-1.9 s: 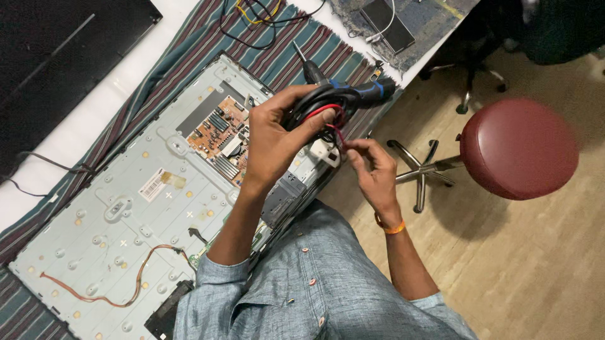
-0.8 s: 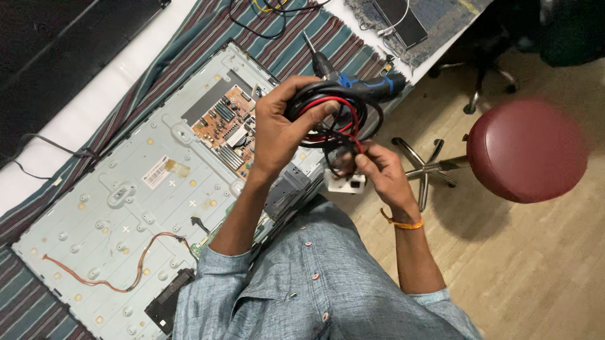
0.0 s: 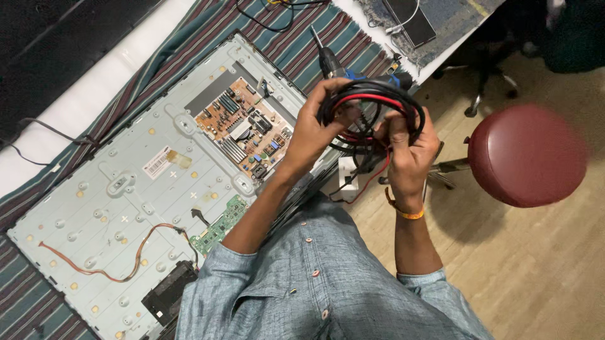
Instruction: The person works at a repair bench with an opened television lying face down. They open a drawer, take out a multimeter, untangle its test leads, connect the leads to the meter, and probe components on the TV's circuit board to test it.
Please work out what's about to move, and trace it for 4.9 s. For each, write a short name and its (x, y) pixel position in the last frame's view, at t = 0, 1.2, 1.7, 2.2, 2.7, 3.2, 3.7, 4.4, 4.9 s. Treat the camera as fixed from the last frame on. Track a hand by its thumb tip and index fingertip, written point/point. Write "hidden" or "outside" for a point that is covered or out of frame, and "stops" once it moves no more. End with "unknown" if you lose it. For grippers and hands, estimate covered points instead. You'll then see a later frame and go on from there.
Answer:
white box-shaped meter: (348, 173) (303, 177) (309, 165) (378, 138) (397, 146) (390, 154) (412, 191) hidden hidden
red and black test leads: (371, 102) (377, 142) (392, 131) (488, 76) (429, 75) (414, 121) (426, 155) (446, 224) (420, 219)
black power cord: (373, 90) (348, 132) (373, 134) (468, 80) (417, 99) (456, 136) (432, 181) (446, 211) (421, 209)
left hand: (353, 117)/(349, 86) (356, 92)/(335, 96) (365, 106)/(374, 87) (449, 67)/(473, 42) (437, 89)/(439, 94) (406, 125)/(404, 136) (419, 154)/(416, 174) (454, 243)/(429, 231) (433, 233)/(411, 224)
right hand: (396, 119)/(391, 118) (515, 128)/(491, 122) (461, 115)/(447, 125) (516, 125)/(520, 112) (398, 154)/(417, 136) (496, 147)/(488, 145) (442, 185)/(439, 177) (444, 197)/(447, 188) (420, 204)/(407, 197)

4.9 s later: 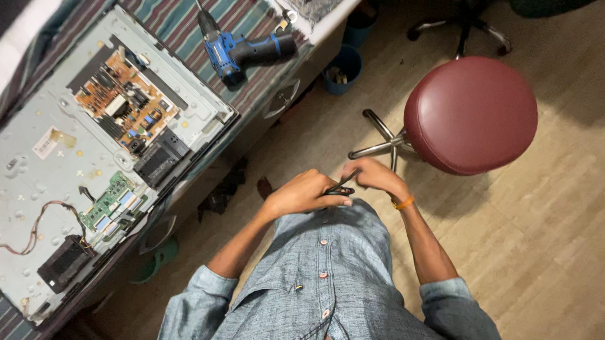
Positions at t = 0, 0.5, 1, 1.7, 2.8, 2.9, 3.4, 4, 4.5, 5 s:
white box-shaped meter: hidden hidden (322, 156) (286, 147) (312, 182) (316, 182) (293, 183) hidden hidden (367, 160)
red and black test leads: (338, 191) (337, 159) (354, 156) (337, 140) (351, 162) (348, 164) (320, 171) (294, 144) (343, 147) (330, 125)
black power cord: (347, 180) (376, 156) (365, 204) (410, 147) (360, 174) (372, 161) (350, 179) (335, 194) (280, 163) (309, 149)
left hand: (346, 205)/(334, 196) (351, 188)/(343, 193) (360, 176)/(360, 160) (338, 162)/(349, 144) (352, 197)/(366, 192) (352, 195)/(364, 186) (332, 187)/(317, 155) (304, 145)/(293, 132) (364, 149)/(356, 127) (297, 118)/(291, 105)
right hand: (351, 176)/(340, 169) (348, 172)/(374, 172) (331, 233)/(322, 243) (453, 159)/(464, 133) (362, 151)/(352, 148) (376, 126)/(364, 129) (377, 165)/(374, 171) (402, 172)/(411, 160) (328, 155)/(330, 129) (356, 158)/(354, 147)

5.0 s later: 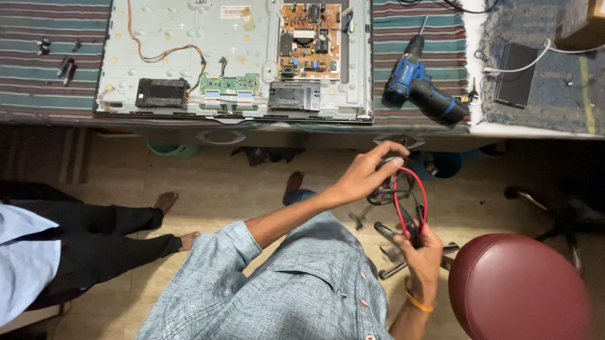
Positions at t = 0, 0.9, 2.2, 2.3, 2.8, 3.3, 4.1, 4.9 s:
white box-shaped meter: (405, 244) (408, 240) (470, 255) (471, 255) (479, 238) (458, 88) (460, 168) (445, 207)
red and black test leads: (411, 194) (435, 215) (419, 259) (419, 261) (412, 216) (440, 216) (539, 229) (546, 191)
black power cord: (386, 194) (397, 198) (423, 213) (422, 212) (400, 206) (419, 173) (408, 209) (411, 227)
left hand: (403, 166)/(406, 153) (399, 256)/(410, 230) (421, 218)/(433, 180) (430, 221)/(444, 179) (488, 232)/(478, 217) (465, 56)/(450, 72) (460, 150)/(455, 155) (444, 173)/(452, 187)
right hand: (398, 234)/(405, 225) (496, 232)/(497, 228) (500, 243)/(477, 220) (502, 241)/(477, 218) (524, 221)/(511, 193) (392, 227)/(386, 228) (534, 263)/(512, 260) (530, 225)/(499, 224)

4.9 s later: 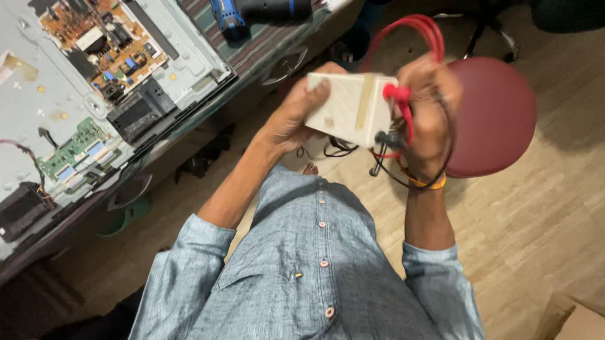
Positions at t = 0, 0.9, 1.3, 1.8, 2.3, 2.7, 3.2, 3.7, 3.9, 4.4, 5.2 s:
white box-shaped meter: (350, 109) (330, 64) (341, 75) (372, 89) (352, 43) (215, 39) (347, 106) (316, 73) (201, 35) hidden hidden
red and black test leads: (416, 28) (388, 89) (442, 89) (395, 124) (370, 93) (269, 91) (371, 75) (355, 87) (271, 79) (148, 9) outside
black power cord: (336, 148) (329, 127) (311, 134) (348, 141) (333, 139) (342, 160) (340, 168) (339, 155) (307, 145) (276, 162) (398, 101)
left hand: (323, 81)/(345, 83) (282, 40)/(335, 29) (298, 49)/(344, 38) (351, 76)/(367, 90) (309, 53)/(322, 41) (166, 13)/(196, 12) (324, 101)/(329, 107) (291, 81)/(304, 86) (162, 40)/(204, 28) outside outside
right hand: (421, 73)/(401, 88) (376, 103)/(371, 85) (467, 94)/(460, 58) (368, 130)/(376, 122) (326, 166)/(328, 167) (384, 188)/(381, 188) (349, 158)/(353, 149) (361, 157)/(362, 154) (356, 176)/(356, 174) (396, 216)/(396, 216) outside

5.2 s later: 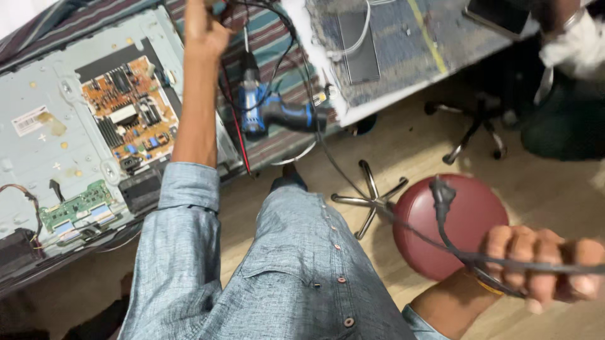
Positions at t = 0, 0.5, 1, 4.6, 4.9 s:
white box-shaped meter: hidden outside (173, 18) (201, 31) (201, 31)
red and black test leads: (236, 127) (219, 93) (219, 93) (220, 105) (222, 117)
black power cord: (388, 215) outside (306, 16) outside outside
left hand: outside (176, 10)/(201, 11) (173, 33)/(203, 41) (239, 188)/(239, 198) (254, 188)/(252, 191)
right hand: (591, 287)/(581, 287) outside outside unknown

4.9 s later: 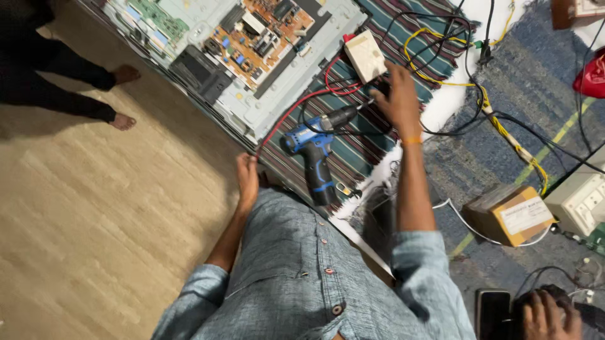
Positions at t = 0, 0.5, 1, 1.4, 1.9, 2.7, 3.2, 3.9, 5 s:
white box-shaped meter: (366, 57) (454, 51) (428, 129) (419, 125) (408, 120) stops
red and black test leads: (291, 109) (311, 111) (250, 115) (210, 158) (214, 151) (252, 145) (293, 166) (254, 118) (266, 129)
left hand: (251, 154)/(249, 152) (263, 163)/(258, 165) (155, 146)/(153, 148) (78, 166)/(110, 142) (193, 179)/(214, 160) (266, 214)/(273, 183) (282, 156)/(282, 135) (251, 97)/(260, 81) (266, 88)/(271, 85)
right hand: (372, 92)/(388, 60) (477, 69)/(447, 64) (459, 142)/(424, 133) (433, 130)/(451, 133) (256, 171)/(264, 143) (266, 168)/(264, 146) (303, 146)/(313, 140) (262, 119)/(271, 109) (306, 102)/(317, 101)

